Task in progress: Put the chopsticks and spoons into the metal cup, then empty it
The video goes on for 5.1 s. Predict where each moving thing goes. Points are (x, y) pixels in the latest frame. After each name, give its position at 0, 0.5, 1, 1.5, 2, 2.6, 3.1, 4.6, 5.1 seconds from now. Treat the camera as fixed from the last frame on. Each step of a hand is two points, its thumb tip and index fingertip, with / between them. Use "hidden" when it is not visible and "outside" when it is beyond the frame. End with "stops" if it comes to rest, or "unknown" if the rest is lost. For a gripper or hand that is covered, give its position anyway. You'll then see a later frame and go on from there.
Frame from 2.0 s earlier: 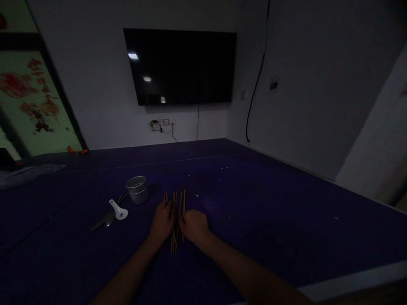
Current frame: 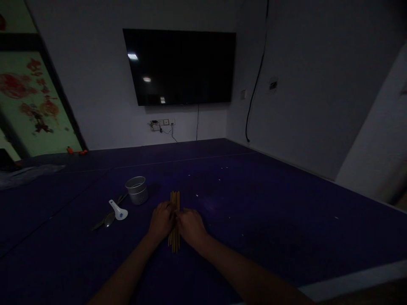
left hand: (173, 212)/(176, 208) (174, 209)/(175, 209) (174, 208)/(175, 208) (175, 210)/(175, 211) (174, 209)/(175, 206) (173, 211)/(175, 205) (172, 211)/(176, 204) (171, 211)/(174, 205) (134, 194)/(131, 192)

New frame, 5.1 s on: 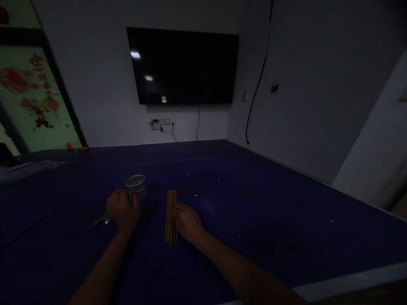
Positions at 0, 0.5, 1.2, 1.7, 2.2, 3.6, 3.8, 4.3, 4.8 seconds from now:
white ceramic soup spoon: (118, 208) (118, 208) (114, 207) (159, 198) (184, 201) (184, 208) stops
long metal spoon: (104, 216) (104, 216) (104, 216) (104, 216) (104, 216) (104, 216) (104, 216) (112, 206) (109, 202)
left hand: (134, 192)/(131, 190) (116, 202)/(109, 214) (108, 203)/(106, 207) (156, 194)/(158, 194) (179, 209)/(181, 200) (115, 205)/(111, 210) (115, 207)/(110, 213) (113, 206)/(109, 213) (106, 205)/(105, 210)
right hand: (175, 215)/(170, 214) (170, 219)/(167, 219) (170, 219)/(168, 220) (175, 206)/(173, 198) (185, 197)/(182, 206) (186, 208)/(186, 207) stops

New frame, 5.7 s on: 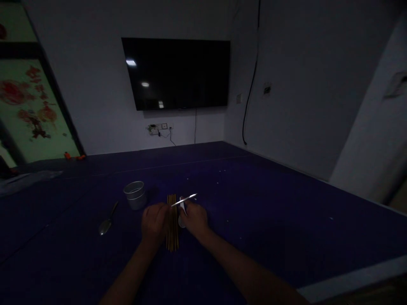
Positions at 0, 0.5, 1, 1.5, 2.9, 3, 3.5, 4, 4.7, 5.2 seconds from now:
long metal spoon: (177, 203) (185, 202) (192, 203) (188, 199) (191, 206) (191, 206) (190, 206) stops
left hand: (168, 211)/(169, 208) (175, 216)/(181, 206) (183, 223)/(180, 222) (182, 221)/(182, 225) (181, 217)/(182, 222) (182, 217)/(183, 220) (182, 219)/(184, 213) (184, 224)/(184, 218) stops
right hand: (181, 208)/(181, 203) (184, 202)/(179, 211) (197, 194)/(191, 202) (186, 198)/(181, 203) (194, 209)/(190, 212) (194, 209)/(190, 212) (193, 210)/(188, 212) (191, 211)/(187, 214) (191, 209)/(187, 211) (192, 208)/(190, 210)

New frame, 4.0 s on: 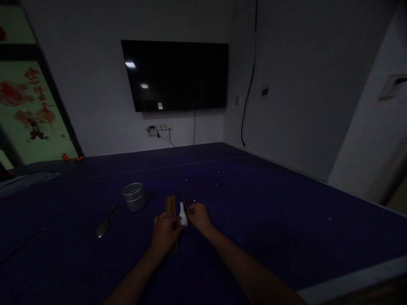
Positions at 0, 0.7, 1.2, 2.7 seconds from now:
right hand: (190, 213)/(186, 216) (190, 211)/(186, 213) (191, 210)/(189, 212) (188, 207)/(188, 208)

